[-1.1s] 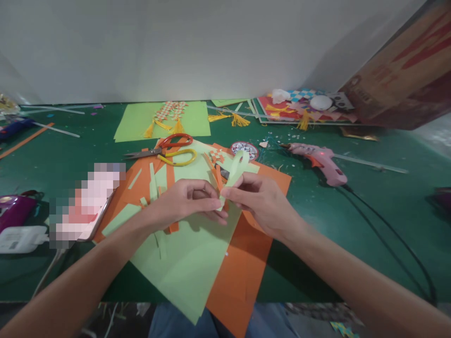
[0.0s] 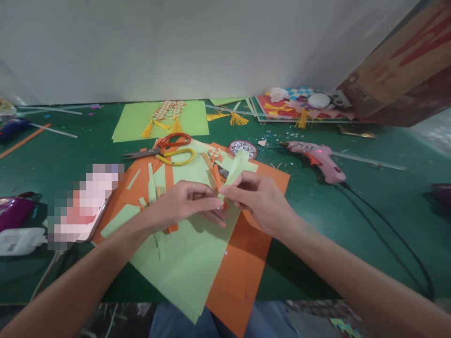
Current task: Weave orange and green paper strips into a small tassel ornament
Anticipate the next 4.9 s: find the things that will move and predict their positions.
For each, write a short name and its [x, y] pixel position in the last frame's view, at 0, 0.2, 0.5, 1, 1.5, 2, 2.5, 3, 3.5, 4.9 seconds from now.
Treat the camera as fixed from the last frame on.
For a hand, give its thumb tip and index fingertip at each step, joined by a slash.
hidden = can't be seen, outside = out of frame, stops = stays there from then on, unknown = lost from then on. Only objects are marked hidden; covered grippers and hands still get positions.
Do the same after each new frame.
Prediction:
folded light green paper strip: [234, 174] [234, 174] [234, 173] [232, 173] [232, 172] [232, 172] [232, 171] [234, 173] [230, 181] [226, 184]
left hand: [227, 202]/[222, 211] [226, 203]/[222, 211] [225, 199]/[223, 210] [227, 196]/[234, 209] [224, 197]/[236, 206] [226, 201]/[235, 209] [227, 203]/[231, 213] [230, 203]/[229, 217] [223, 193]/[234, 207] [226, 193]/[228, 208]
right hand: [216, 189]/[235, 196] [215, 188]/[237, 197] [215, 188]/[232, 196] [213, 190]/[230, 199] [214, 191]/[232, 199] [214, 189]/[231, 199] [217, 185]/[233, 199] [223, 179]/[237, 192] [219, 188]/[230, 200] [219, 191]/[219, 194]

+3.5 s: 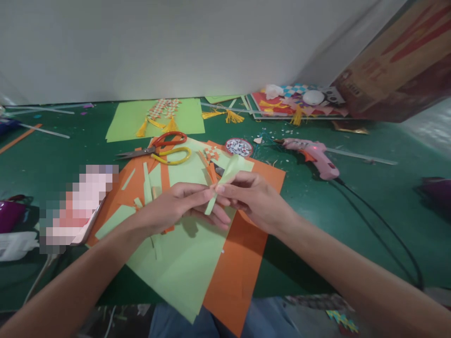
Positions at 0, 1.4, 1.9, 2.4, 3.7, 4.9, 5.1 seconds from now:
folded light green paper strip: [224, 180] [221, 183] [221, 183] [221, 186] [219, 190] [217, 193] [223, 185]
left hand: [218, 192]/[229, 206] [220, 192]/[223, 207] [221, 194]/[222, 206] stops
right hand: [213, 187]/[225, 199] [214, 190]/[213, 194] [219, 182]/[219, 193] [219, 178]/[230, 193] [213, 189]/[227, 198] [215, 191]/[229, 199] [215, 186]/[231, 197]

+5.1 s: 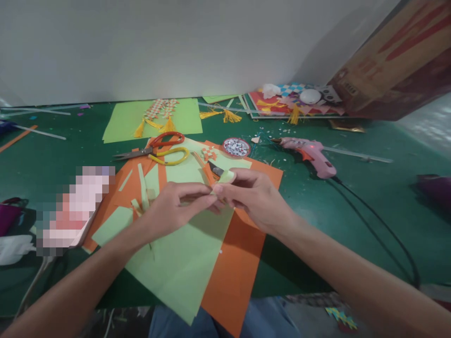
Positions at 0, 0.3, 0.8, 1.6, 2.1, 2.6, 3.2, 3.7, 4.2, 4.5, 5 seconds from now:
folded light green paper strip: [220, 185] [219, 183] [216, 192] [218, 188] [214, 193] [216, 192] [219, 190] [225, 183] [229, 175] stops
left hand: [220, 196]/[225, 205] [216, 196]/[223, 209] [215, 198]/[219, 215] [218, 198]/[221, 215] [217, 200]/[220, 219] [218, 200]/[221, 219] [219, 201]/[222, 217] [218, 200]/[221, 214] [218, 197]/[221, 215] [217, 199]/[219, 214] [215, 186]/[220, 218]
right hand: [211, 187]/[228, 198] [209, 187]/[224, 200] [215, 180]/[229, 192] [209, 192]/[228, 199] [213, 187]/[230, 198] [215, 177]/[224, 190] [221, 170]/[239, 185] [221, 168]/[235, 180] [213, 177]/[233, 193] [211, 181]/[227, 193] [212, 183]/[227, 194]

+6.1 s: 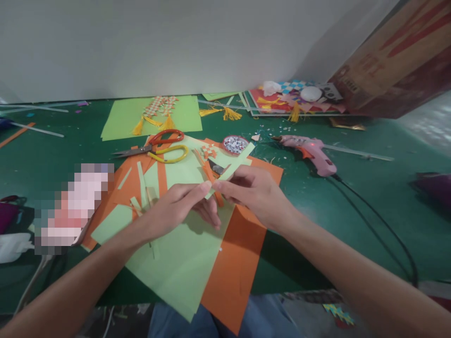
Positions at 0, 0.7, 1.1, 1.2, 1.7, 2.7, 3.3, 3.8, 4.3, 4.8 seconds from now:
folded light green paper strip: [230, 170] [234, 168] [237, 169] [237, 169] [235, 170] [222, 182] [218, 184] [213, 188] [208, 191] [198, 200]
left hand: [213, 183]/[215, 213] [212, 191]/[212, 217] [211, 192]/[215, 215] [211, 192]/[214, 216] [209, 192]/[212, 217] [214, 185]/[216, 218] stops
right hand: [209, 184]/[225, 193] [208, 185]/[224, 193] [208, 188]/[222, 196] [208, 187]/[223, 195] [214, 178]/[234, 191] [207, 195]/[215, 195] [213, 186]/[219, 191] [209, 192]/[216, 194] [209, 192]/[219, 196] [210, 195]/[218, 197]

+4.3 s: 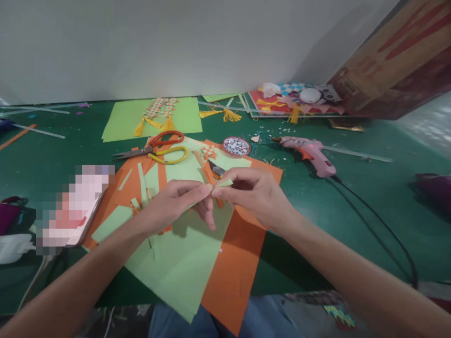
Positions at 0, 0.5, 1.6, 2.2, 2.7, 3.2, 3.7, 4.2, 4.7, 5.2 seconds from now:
folded light green paper strip: [208, 192] [199, 201] [211, 191] [235, 148] [205, 193] stops
long light green paper strip: [143, 187] [143, 187] [143, 187] [143, 187] [143, 187] [143, 187] [138, 219] [133, 211] [202, 190] [220, 188]
left hand: [215, 185]/[210, 213] [214, 186]/[211, 211] [217, 193]/[215, 214] [182, 161]/[191, 179] [154, 145]/[167, 163] [133, 190]/[136, 193] [136, 185]/[141, 176] [133, 182]/[137, 177] [202, 168]/[187, 162] [218, 193]/[215, 184]
right hand: [209, 193]/[219, 197] [210, 196]/[218, 198] [215, 183]/[225, 192] [263, 139]/[277, 154] [227, 170]/[222, 166] [224, 172]/[216, 170] [222, 174]/[214, 172] [222, 175]/[214, 173] [223, 168]/[215, 169] [222, 168]/[227, 177]

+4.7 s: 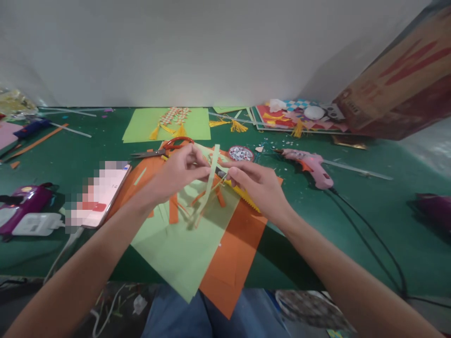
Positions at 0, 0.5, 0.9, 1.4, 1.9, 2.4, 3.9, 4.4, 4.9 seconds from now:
long light green paper strip: [210, 182] [224, 183] [238, 173] [252, 159] [242, 166] [234, 170] [214, 168] [218, 166] [221, 163]
left hand: [210, 168]/[198, 163] [222, 190]/[219, 183] [220, 197]/[223, 194] [223, 189]/[217, 198] [214, 172]/[205, 165] [206, 167]/[206, 170] [220, 182]/[211, 174] [222, 193]/[212, 179] [224, 192]/[215, 188]
right hand: [227, 170]/[221, 171] [227, 169]/[231, 177] [248, 156]/[253, 164] [264, 146]/[262, 152] [253, 160]/[254, 165] [252, 168]/[246, 176] [221, 179]/[224, 180] [219, 181]/[222, 183] [222, 176]/[228, 177]

